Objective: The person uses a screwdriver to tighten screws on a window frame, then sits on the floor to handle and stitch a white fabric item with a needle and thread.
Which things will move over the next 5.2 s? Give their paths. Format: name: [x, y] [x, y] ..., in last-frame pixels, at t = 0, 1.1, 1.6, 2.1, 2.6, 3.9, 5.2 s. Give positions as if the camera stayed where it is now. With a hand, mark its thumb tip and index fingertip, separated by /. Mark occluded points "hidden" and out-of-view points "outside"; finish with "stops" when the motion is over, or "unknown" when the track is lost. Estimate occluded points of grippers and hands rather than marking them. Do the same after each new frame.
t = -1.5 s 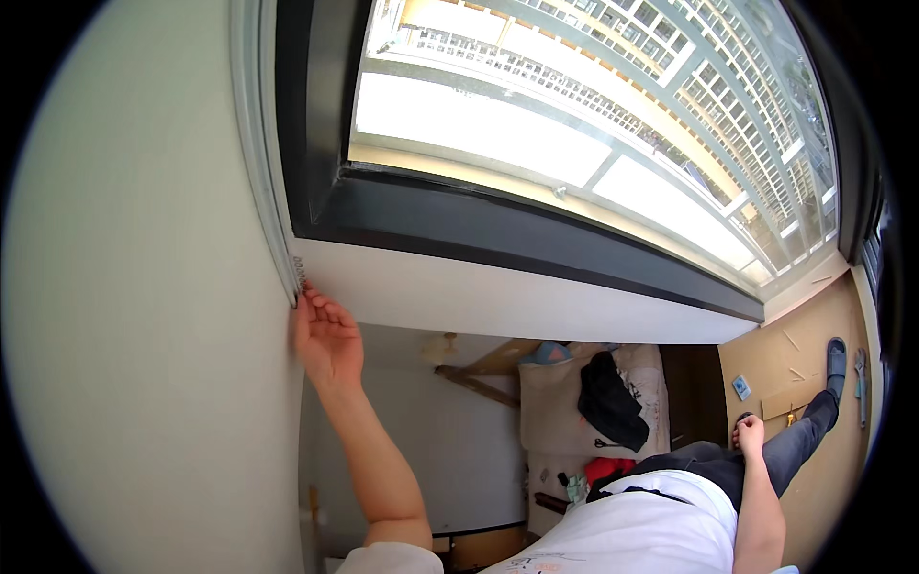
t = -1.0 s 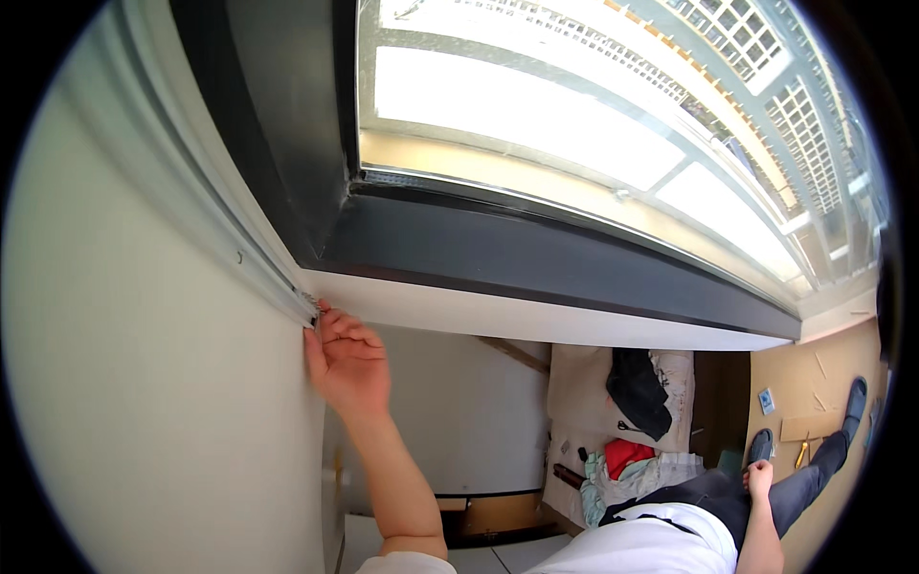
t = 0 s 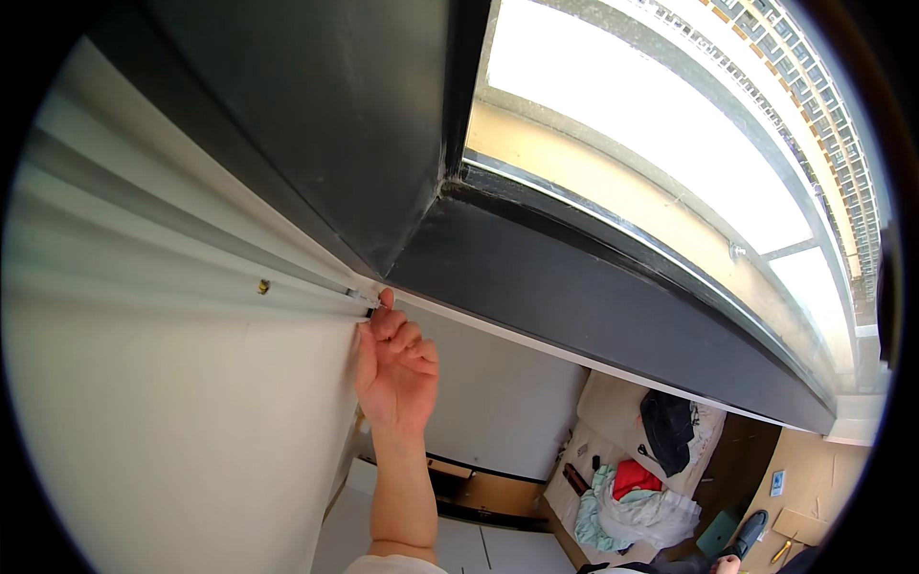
white curved curtain track: [258, 265] [312, 10] [259, 23] [247, 64] [291, 59] hidden hidden
left hand: [359, 327]/[382, 300] [372, 307]/[392, 286] [370, 317]/[390, 292] [369, 336]/[389, 315] [367, 335]/[386, 317] [365, 279]/[375, 256] [666, 560]/[670, 557]
right hand: [719, 558]/[720, 559] [734, 530]/[733, 531] [750, 515]/[747, 516] [746, 517]/[745, 517] [748, 522]/[744, 525] [754, 544]/[749, 546] unknown

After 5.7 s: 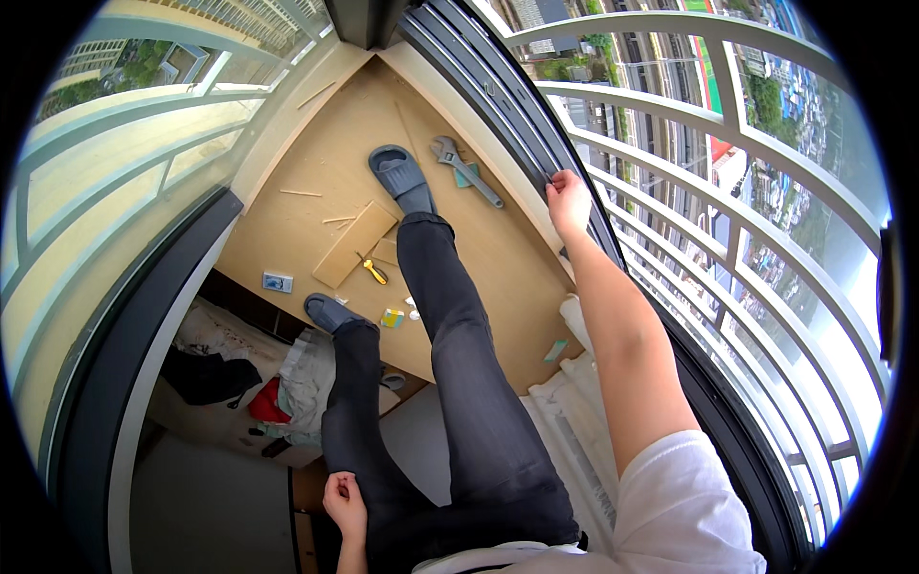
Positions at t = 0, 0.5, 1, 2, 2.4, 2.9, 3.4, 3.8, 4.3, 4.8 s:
yellow and black screwdriver: [372, 268] [372, 268] [372, 268] [332, 528] outside hidden hidden hidden hidden hidden
left hand: [350, 477]/[351, 480] [347, 441]/[347, 431] [321, 438]/[324, 436] [237, 533]/[233, 512] unknown
right hand: [548, 188]/[554, 183] [424, 280]/[423, 275] [369, 352]/[363, 345] [364, 557]/[342, 535] unknown

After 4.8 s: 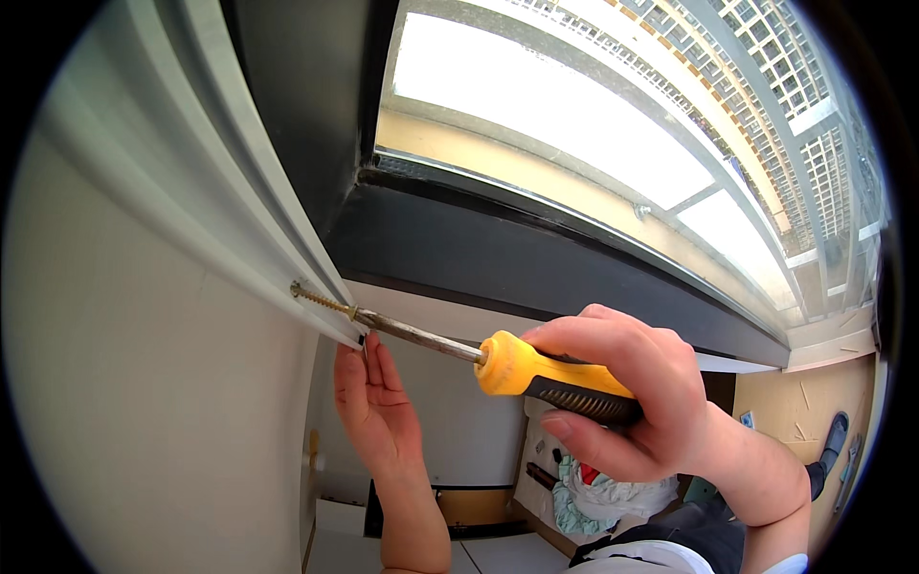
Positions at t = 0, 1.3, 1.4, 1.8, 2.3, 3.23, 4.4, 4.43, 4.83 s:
yellow and black screwdriver: [505, 363] [405, 300] [396, 306] [393, 296] [389, 307] [393, 290] [363, 298] [368, 300] [374, 308]
long brass screw: [326, 301] [246, 254] [235, 257] [235, 256] [239, 259] [250, 259] [231, 261] [235, 264] [244, 263]
white curved curtain track: [294, 273] [238, 244] stops
left hand: [348, 359]/[346, 332] [314, 351]/[318, 334] [348, 379]/[359, 344] [315, 339]/[369, 251] [273, 303]/[324, 239] [256, 286]/[297, 231] [249, 297]/[306, 257] [250, 299]/[306, 259] [252, 295]/[300, 247]
right hand: [546, 414]/[542, 336] [474, 367]/[453, 294] [492, 329]/[445, 326] [467, 289]/[450, 311] [479, 340]/[486, 323] [479, 309]/[482, 350] [466, 370]/[477, 283] [466, 369]/[476, 283] [465, 378]/[459, 305]

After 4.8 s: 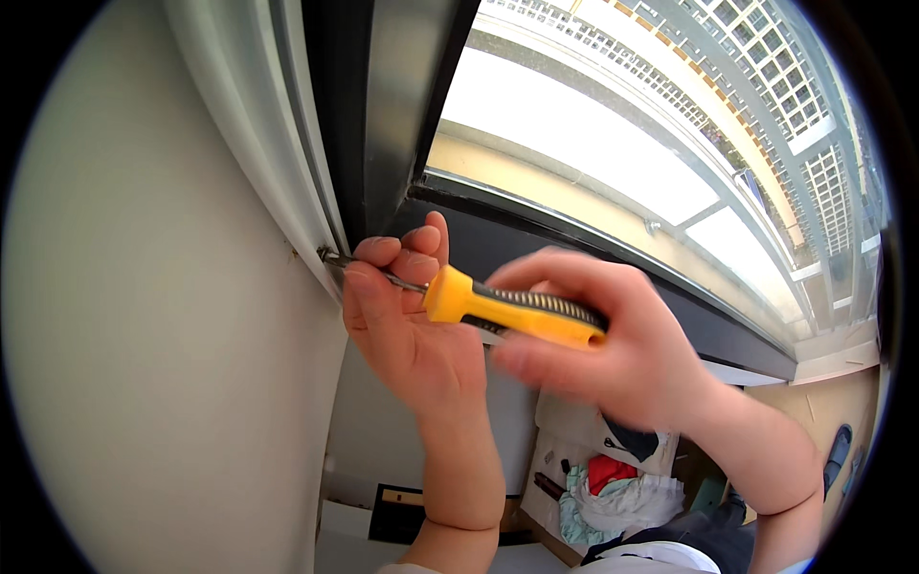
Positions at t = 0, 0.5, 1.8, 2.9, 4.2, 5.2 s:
yellow and black screwdriver: [452, 296] [460, 293] [450, 300] [437, 304] [426, 291] [701, 428]
left hand: [334, 283]/[382, 245] [327, 289]/[380, 259] [319, 284]/[361, 253] [329, 294]/[364, 245] [313, 268]/[352, 237] [311, 239]/[340, 200]
right hand: [515, 355]/[508, 298] [525, 350]/[518, 292] [501, 309]/[478, 345] [492, 342]/[465, 309] [472, 349]/[472, 296] [713, 442]/[698, 449]

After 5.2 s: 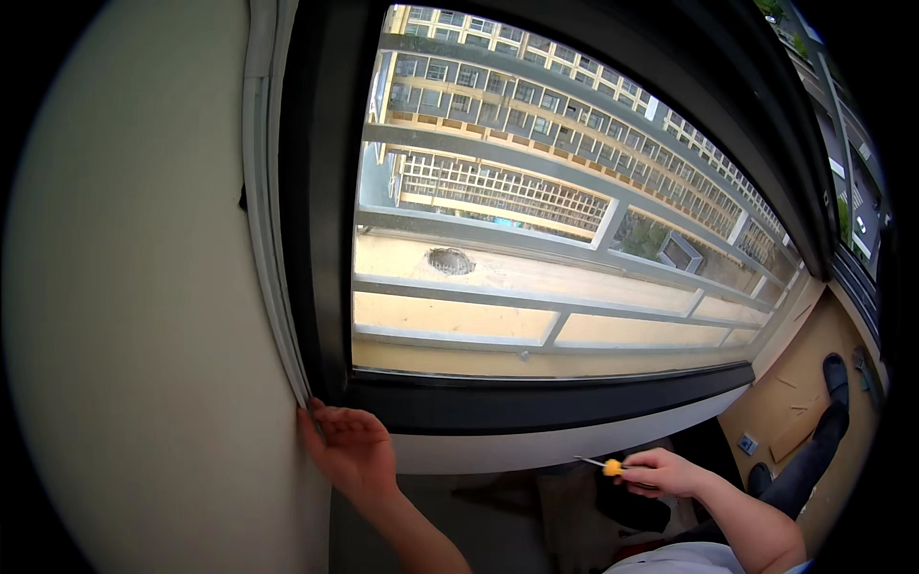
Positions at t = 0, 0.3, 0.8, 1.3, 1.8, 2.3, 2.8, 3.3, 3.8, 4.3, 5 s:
yellow and black screwdriver: [612, 468] [727, 475] [740, 472] [741, 465] [741, 461] [738, 461] [740, 463] stops
small white curtain glider: hidden outside outside outside outside [225, 24] [285, 16] [307, 101] [303, 104] [294, 131] [289, 99]
left hand: [302, 407]/[312, 389] [342, 373]/[309, 339] [330, 248]/[248, 206] [254, 109]/[69, 92] unknown
right hand: [627, 472]/[621, 483] [725, 480]/[723, 489] [743, 478]/[743, 487] [741, 471]/[741, 481] [740, 465]/[739, 476] [738, 467]/[737, 477] [740, 468]/[739, 481] stops

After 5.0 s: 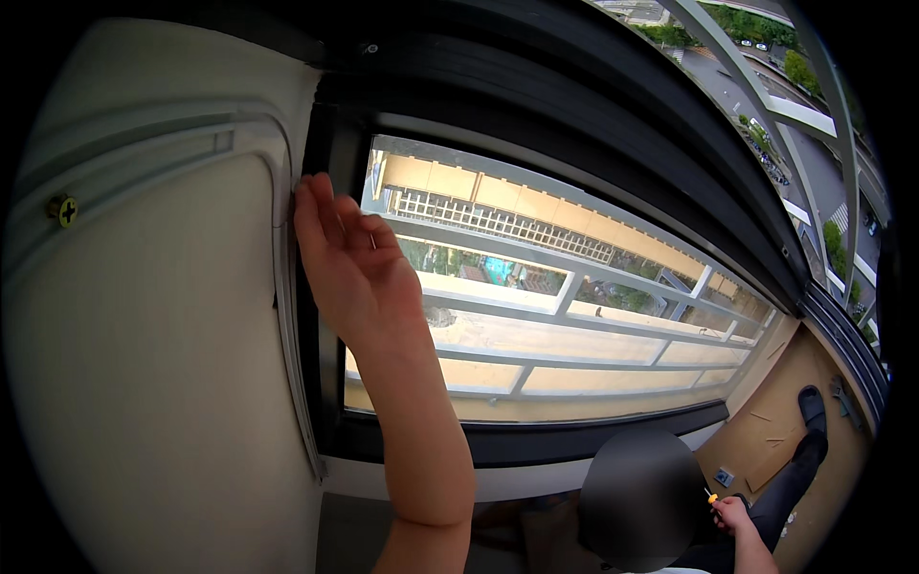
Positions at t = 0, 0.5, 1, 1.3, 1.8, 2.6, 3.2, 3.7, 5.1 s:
yellow and black screwdriver: [714, 499] [716, 498] [723, 502] [735, 507] [747, 504] hidden [872, 387] stops
left hand: [294, 199]/[304, 184] [250, 125]/[248, 90] [515, 330]/[528, 349] outside/[573, 568] outside outside stops
right hand: [714, 503]/[713, 514] [715, 502]/[714, 512] [719, 504]/[716, 515] [733, 511]/[728, 519] [747, 515]/[743, 519] unknown

